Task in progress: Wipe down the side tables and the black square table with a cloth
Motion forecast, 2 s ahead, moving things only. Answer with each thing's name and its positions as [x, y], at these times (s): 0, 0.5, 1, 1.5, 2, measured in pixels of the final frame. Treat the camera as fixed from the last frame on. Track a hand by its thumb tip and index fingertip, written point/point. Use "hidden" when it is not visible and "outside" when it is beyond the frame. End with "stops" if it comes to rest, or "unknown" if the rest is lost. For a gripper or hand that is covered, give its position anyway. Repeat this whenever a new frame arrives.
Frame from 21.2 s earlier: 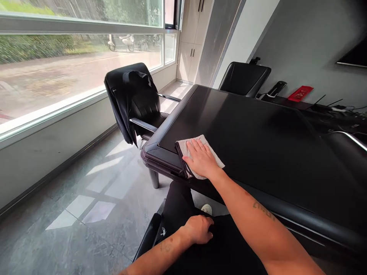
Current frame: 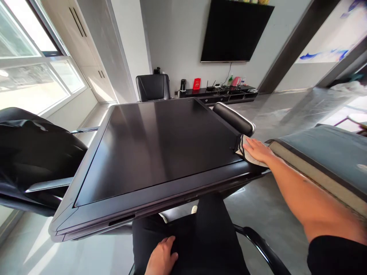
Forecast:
grey cloth with black trim: [251, 150] [239, 160] [182, 173] [108, 194] [95, 207]
right hand: [242, 143]/[246, 138] [229, 156]/[230, 147] [169, 178]/[168, 161] [82, 211]/[89, 189] [82, 223]/[73, 207]

